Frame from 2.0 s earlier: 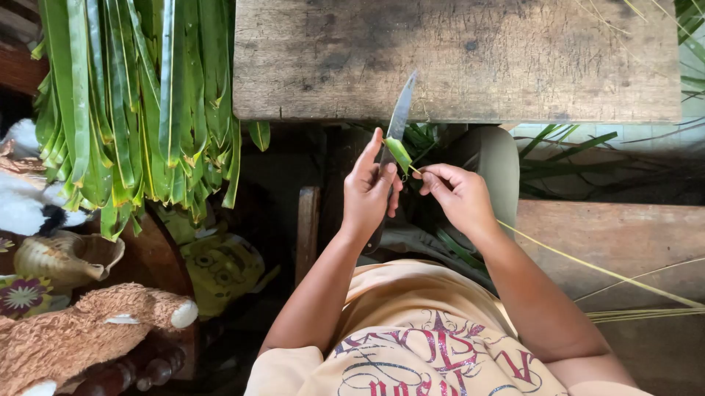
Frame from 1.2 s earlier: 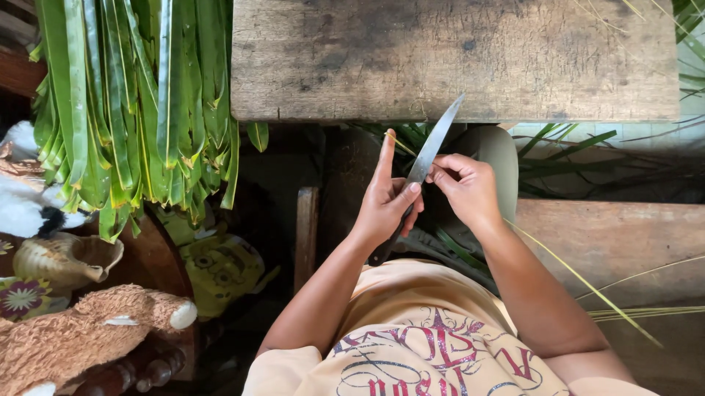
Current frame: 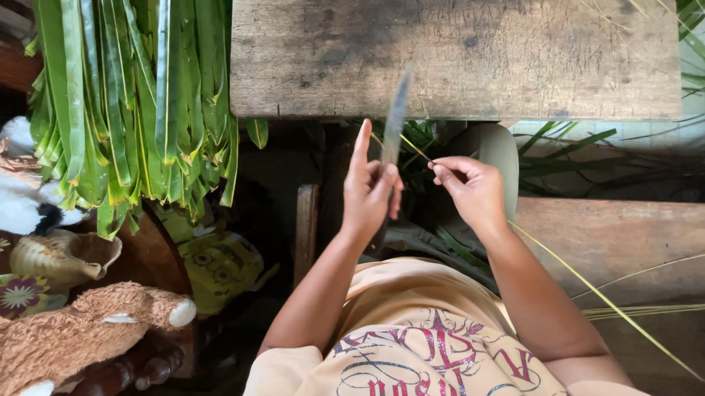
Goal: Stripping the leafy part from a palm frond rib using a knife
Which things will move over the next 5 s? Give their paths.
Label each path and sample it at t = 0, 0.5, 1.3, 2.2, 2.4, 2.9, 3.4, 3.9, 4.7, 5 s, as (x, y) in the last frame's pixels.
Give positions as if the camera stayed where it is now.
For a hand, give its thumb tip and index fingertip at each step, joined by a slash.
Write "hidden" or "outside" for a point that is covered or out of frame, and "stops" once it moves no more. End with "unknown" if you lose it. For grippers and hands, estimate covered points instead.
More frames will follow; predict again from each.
black-handled knife: (389, 157) (418, 174) (383, 154) (401, 165) (401, 168) (367, 152) (409, 175) (384, 157) (371, 154) (361, 154)
thin yellow palm rib: (529, 236) (512, 227) (511, 226) (523, 236) (524, 235) (523, 234) (528, 234) (526, 236) (527, 225) (532, 224)
left hand: (392, 168)/(365, 124) (416, 182)/(409, 143) (385, 166)/(372, 135) (402, 172)/(391, 132) (400, 173)/(389, 137) (370, 158)/(349, 124) (412, 182)/(406, 144) (387, 161)/(379, 132) (374, 159)/(358, 131) (364, 157)/(339, 125)
right hand: (436, 168)/(430, 161) (437, 171)/(429, 164) (431, 171)/(425, 166) (430, 167)/(420, 157) (430, 170)/(422, 159) (432, 174)/(423, 165) (434, 170)/(422, 162) (427, 175)/(420, 167) (437, 182)/(426, 175) (444, 174)/(434, 166)

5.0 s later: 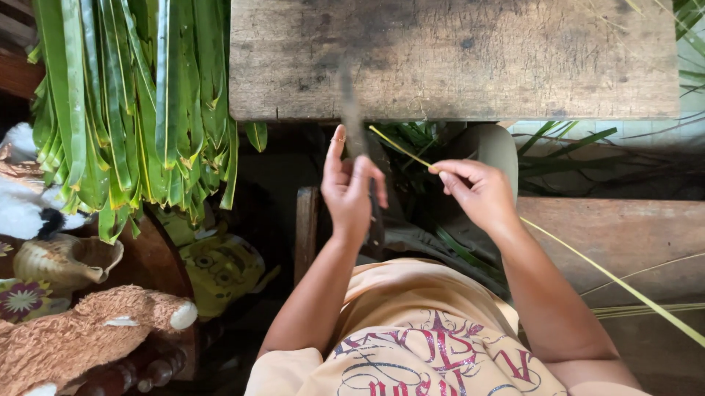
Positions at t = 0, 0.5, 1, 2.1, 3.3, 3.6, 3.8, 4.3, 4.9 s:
black-handled knife: (359, 156) (394, 168) (426, 190) (376, 163) (415, 183) (363, 162) (417, 184) (421, 184) (401, 173)
thin yellow palm rib: (531, 224) (490, 203) (517, 215) (452, 183) (458, 184) (470, 187) (469, 191) stops
left hand: (362, 159)/(337, 128) (396, 175)/(382, 138) (427, 196)/(422, 157) (381, 167)/(366, 136) (411, 185)/(405, 154) (367, 166)/(350, 139) (417, 190)/(406, 152) (419, 191)/(414, 156) (401, 180)/(394, 145)

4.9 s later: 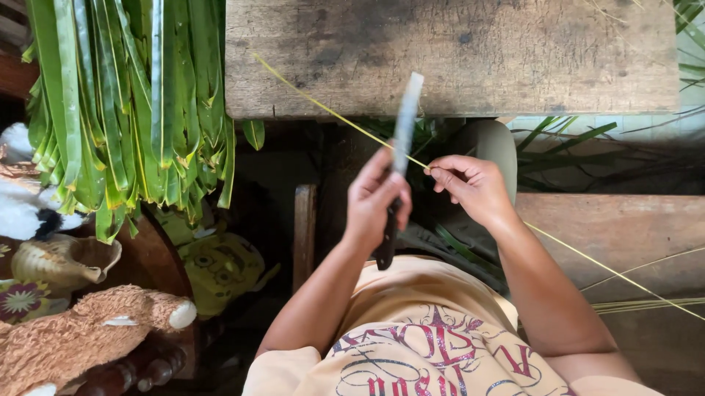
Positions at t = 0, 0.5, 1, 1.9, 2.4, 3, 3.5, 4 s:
black-handled knife: (399, 171) (391, 168) (405, 175) (417, 182) (417, 178) (383, 156) (411, 173) (425, 183)
thin yellow palm rib: (468, 190) (461, 185) (431, 166) (424, 160) (434, 165) (408, 152) (405, 144) (401, 146)
left hand: (398, 177)/(392, 142) (392, 174)/(383, 139) (403, 180)/(396, 146) (416, 189)/(407, 149) (410, 180)/(409, 150) (387, 161)/(377, 128) (413, 177)/(408, 143) (426, 187)/(424, 153)

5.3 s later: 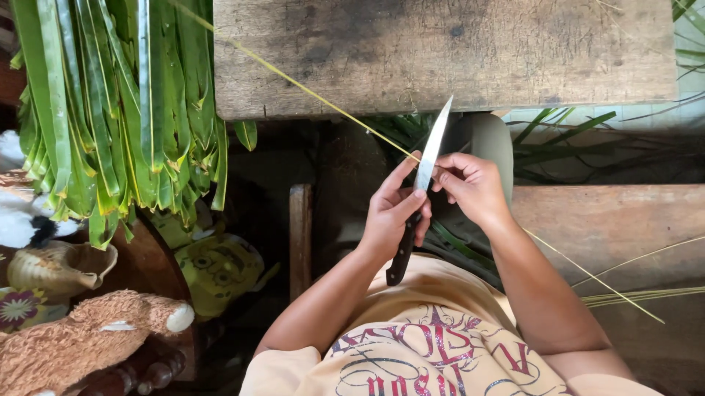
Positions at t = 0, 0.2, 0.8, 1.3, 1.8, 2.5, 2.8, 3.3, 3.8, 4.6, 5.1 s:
black-handled knife: (422, 188) (393, 168) (404, 175) (415, 176) (395, 164) (419, 185) (415, 182) (388, 167) (423, 185) (415, 179) (391, 167)
thin yellow palm rib: (388, 140) (383, 137) (384, 133) (385, 138) (381, 140) (408, 154) (428, 163) (430, 170) (394, 139) (388, 140) (383, 140)
left hand: (424, 193)/(414, 152) (397, 172)/(386, 137) (406, 179)/(389, 142) (414, 180)/(412, 153) (396, 168)/(393, 147) (422, 185)/(421, 158) (417, 181)/(416, 154) (390, 165)/(387, 142) (425, 190)/(419, 149) (416, 181)/(416, 150) (394, 166)/(387, 139)

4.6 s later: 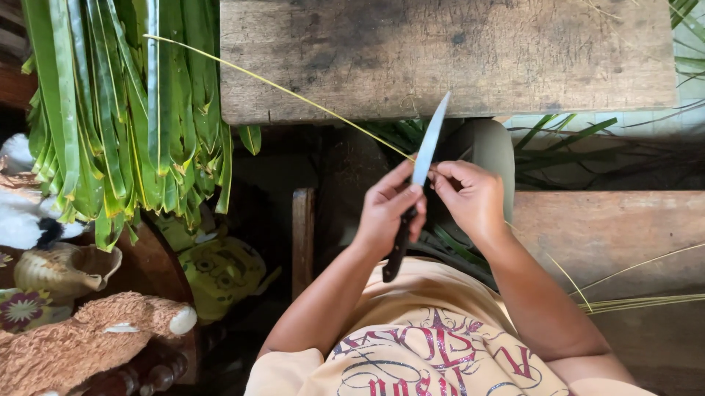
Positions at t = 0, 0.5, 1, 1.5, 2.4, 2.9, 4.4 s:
black-handled knife: (418, 185) (395, 173) (374, 164) (412, 183) (413, 166) (423, 185) (425, 192)
thin yellow palm rib: (391, 146) (387, 146) (393, 146) (393, 142) (349, 82) (349, 82) (344, 89)
left hand: (419, 187)/(419, 156) (397, 172)/(391, 146) (378, 169)/(350, 137) (413, 187)/(403, 148) (417, 164)/(413, 133) (424, 185)/(428, 156) (430, 193)/(428, 160)
right hand: (434, 173)/(430, 172) (434, 173)/(427, 173) (437, 173)/(430, 171) (438, 169)/(435, 170) (447, 175)/(445, 168) stops

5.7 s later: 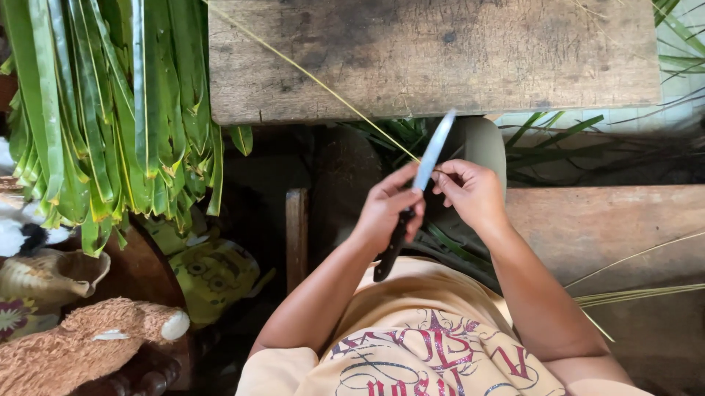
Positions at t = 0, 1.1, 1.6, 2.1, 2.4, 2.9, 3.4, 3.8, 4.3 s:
black-handled knife: (418, 191) (406, 179) (409, 183) (407, 184) (398, 180) (420, 197) (395, 180) (385, 173) (406, 189)
thin yellow palm rib: (374, 126) (383, 131) (384, 137) (371, 131) (372, 132) (350, 106) (334, 97) (329, 85) (355, 114)
left hand: (420, 191)/(420, 163) (409, 179)/(408, 152) (411, 182)/(410, 158) (410, 182)/(412, 157) (401, 179)/(403, 154) (422, 197)/(423, 165) (399, 177)/(397, 148) (388, 170)/(381, 138) (409, 188)/(405, 155)

